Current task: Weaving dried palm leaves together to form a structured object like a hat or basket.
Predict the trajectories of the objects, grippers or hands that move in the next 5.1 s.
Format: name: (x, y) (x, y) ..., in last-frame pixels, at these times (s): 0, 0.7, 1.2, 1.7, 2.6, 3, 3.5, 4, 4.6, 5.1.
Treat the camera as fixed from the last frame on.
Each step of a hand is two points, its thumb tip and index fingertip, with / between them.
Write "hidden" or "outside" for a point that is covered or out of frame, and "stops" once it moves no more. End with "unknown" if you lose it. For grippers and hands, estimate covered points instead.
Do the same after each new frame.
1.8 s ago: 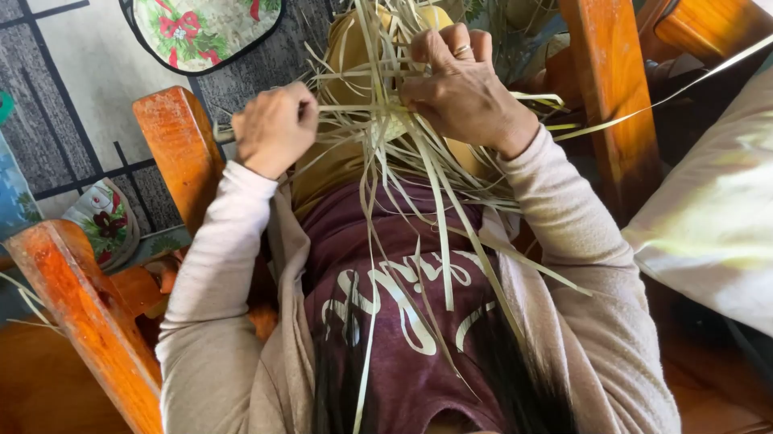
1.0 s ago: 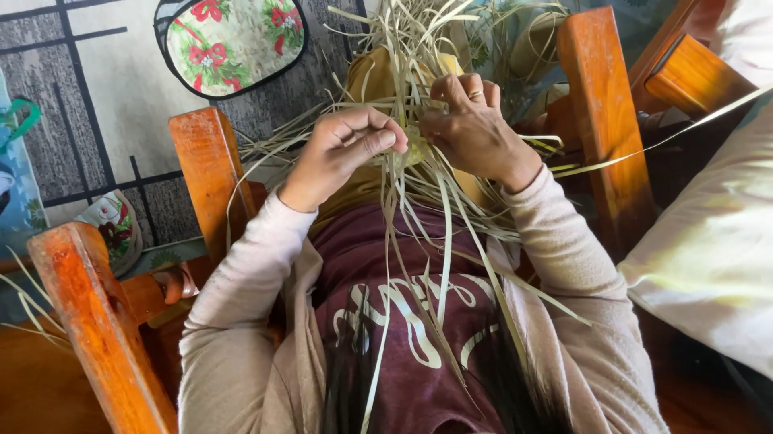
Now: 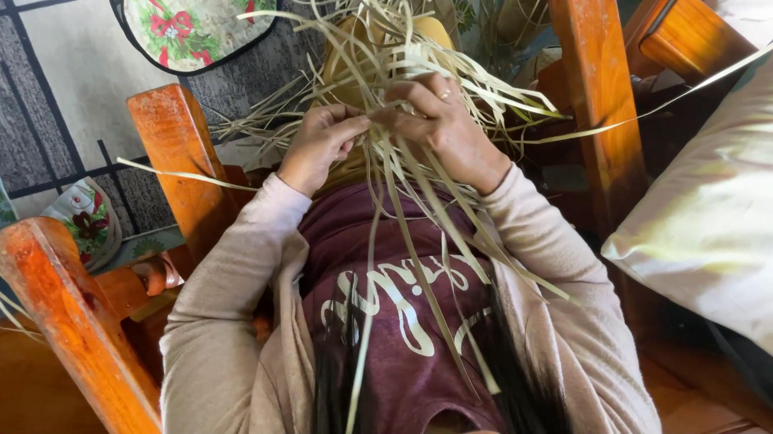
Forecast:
woven dried palm leaf piece with loose strips: (391, 108) (392, 108) (402, 116) (403, 121) (408, 111) (407, 121) (415, 117) stops
left hand: (370, 121)/(368, 129) (365, 110)/(370, 115) (390, 134)/(392, 133) (391, 123)/(380, 131) (392, 128)/(381, 146) (399, 134)/(397, 142) (397, 113)/(383, 132) (407, 129)/(409, 131) (397, 114)/(392, 118) (410, 117)/(407, 125)
right hand: (392, 131)/(374, 106) (385, 123)/(387, 124) (402, 135)/(394, 130) (396, 119)/(409, 120) (402, 151)/(396, 143) (385, 105)/(401, 100) (399, 105)/(414, 105) (415, 105)/(428, 100) (418, 141)/(416, 120) (409, 90)/(419, 88)

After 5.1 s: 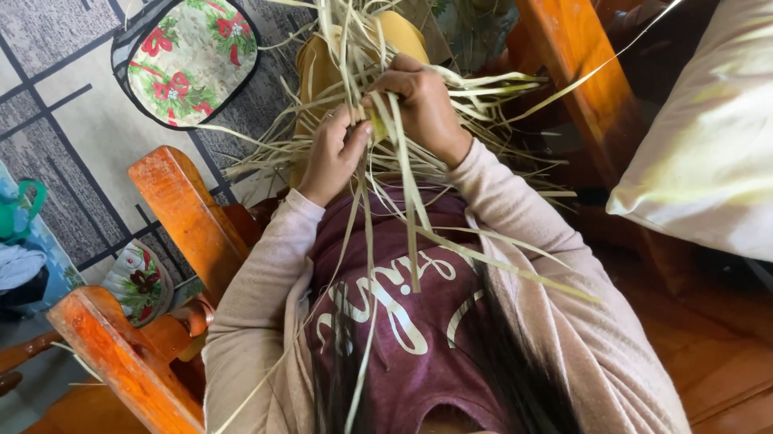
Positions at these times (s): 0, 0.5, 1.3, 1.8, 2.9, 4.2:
woven dried palm leaf piece with loose strips: (379, 121) (379, 125) (376, 119) (373, 116) (349, 107) (352, 139)
left hand: (371, 122)/(371, 130) (370, 127)/(372, 126) (373, 131)/(369, 135) (376, 124)/(380, 128) (281, 100)/(291, 77) (356, 157)/(358, 163)
right hand: (362, 97)/(370, 92) (368, 121)/(374, 112) (368, 82)/(382, 93) (351, 132)/(334, 128) (372, 169)/(366, 171) (338, 130)/(350, 139)

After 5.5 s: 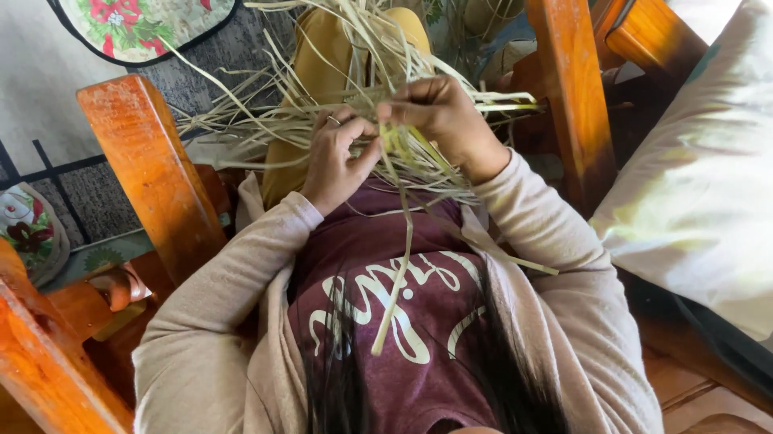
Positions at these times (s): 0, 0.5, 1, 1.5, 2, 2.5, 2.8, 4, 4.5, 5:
woven dried palm leaf piece with loose strips: (394, 128) (383, 124) (389, 115) (389, 122) (388, 121) (388, 115) (392, 116) (395, 110) (397, 120) (391, 118)
left hand: (385, 138)/(376, 142) (376, 126)/(376, 131) (379, 126)/(371, 131) (383, 126)/(379, 131) (379, 124)/(385, 130) (377, 122)/(384, 124) (376, 122)/(374, 135) (378, 113)/(383, 117) (387, 122)/(369, 148) (383, 125)/(381, 126)
right hand: (381, 109)/(386, 119) (372, 105)/(378, 112) (389, 156)/(397, 142) (397, 121)/(397, 134) (400, 67)/(393, 83) (375, 150)/(372, 141) (388, 163)/(385, 161) (411, 89)/(426, 96) (397, 132)/(375, 107) (392, 122)/(385, 116)

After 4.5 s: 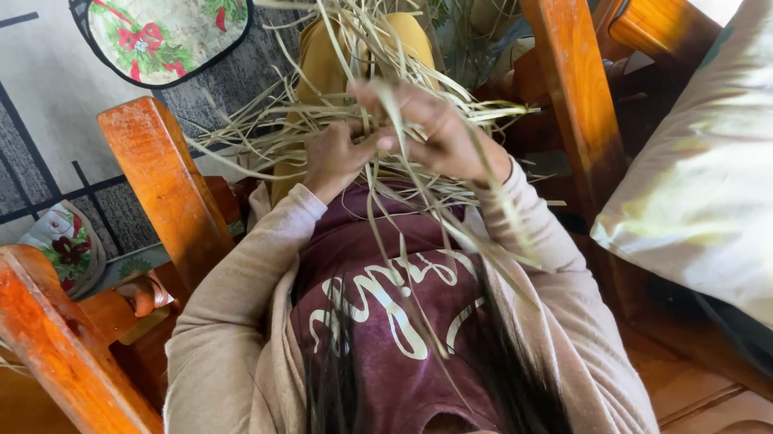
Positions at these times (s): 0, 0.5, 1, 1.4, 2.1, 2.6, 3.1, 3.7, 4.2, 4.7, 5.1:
woven dried palm leaf piece with loose strips: (386, 123) (381, 121) (382, 112) (373, 119) (368, 117) (372, 115) (366, 124) (373, 119) (373, 128) stops
left hand: (382, 126)/(366, 153) (375, 129)/(373, 130) (390, 120)/(362, 100) (377, 104)/(291, 52) (360, 117)/(348, 118) (349, 129)/(347, 131) (350, 140)/(355, 132) (360, 131)/(361, 134) (361, 134)/(365, 135) (366, 134)/(370, 132) (372, 140)/(370, 141)
right hand: (380, 134)/(356, 111) (382, 125)/(374, 120) (379, 76)/(403, 102) (370, 118)/(381, 93) (379, 151)/(363, 155) (491, 177)/(480, 173) (346, 109)/(364, 117) (383, 166)/(368, 162) (360, 115)/(357, 109) (356, 129)/(362, 119) (358, 126)/(368, 122)

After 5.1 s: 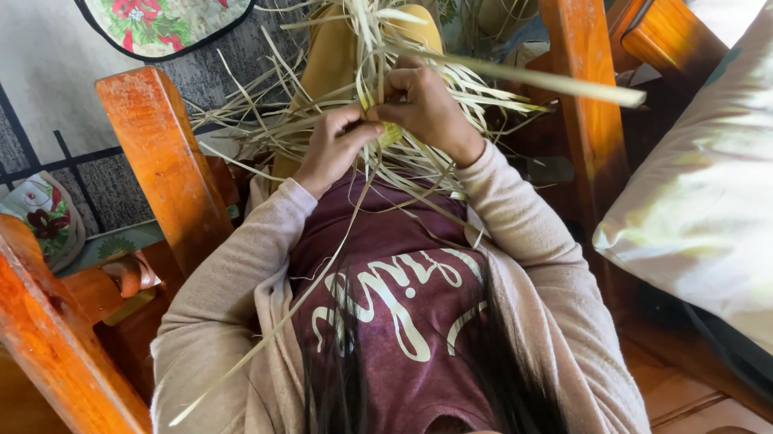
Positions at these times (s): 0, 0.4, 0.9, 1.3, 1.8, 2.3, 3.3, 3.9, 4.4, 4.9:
woven dried palm leaf piece with loose strips: (386, 124) (380, 118) (386, 106) (386, 125) (388, 127) (384, 125) (389, 119) (386, 110) (394, 114) (395, 112)
left hand: (386, 132)/(384, 133) (366, 114)/(380, 123) (372, 113)/(362, 133) (374, 121)/(357, 139) (377, 127)/(381, 117) (378, 125)/(377, 112) (393, 118)/(375, 142) (396, 114)/(382, 131) (399, 109)/(388, 125) (385, 110)/(384, 129)
right hand: (372, 117)/(384, 113) (375, 129)/(382, 119) (383, 133)/(380, 129) (386, 79)/(383, 80) (379, 91)/(402, 41) (378, 103)/(380, 79) (405, 111)/(401, 125) (377, 161)/(370, 145) (416, 161)/(416, 156) (415, 122)/(422, 104)

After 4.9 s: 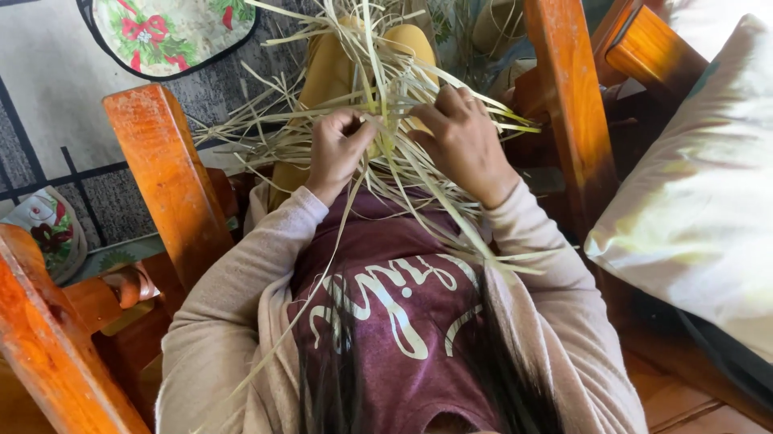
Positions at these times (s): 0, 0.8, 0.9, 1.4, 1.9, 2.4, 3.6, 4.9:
woven dried palm leaf piece with loose strips: (389, 123) (382, 128) (377, 130) (364, 123) (373, 123) (379, 118) (374, 129) (381, 131)
left hand: (379, 122)/(378, 140) (377, 125)/(364, 107) (371, 118)/(355, 82) (351, 145)/(346, 181) (351, 118)/(347, 123) (364, 138)/(360, 147) (365, 144)/(372, 149) (377, 137)/(375, 140)
right hand: (408, 133)/(414, 116) (277, 122)/(245, 110) (318, 82)/(308, 103) (357, 129)/(358, 115) (405, 160)/(384, 174) (499, 184)/(479, 171) (385, 142)/(367, 152) (361, 108)/(368, 104)

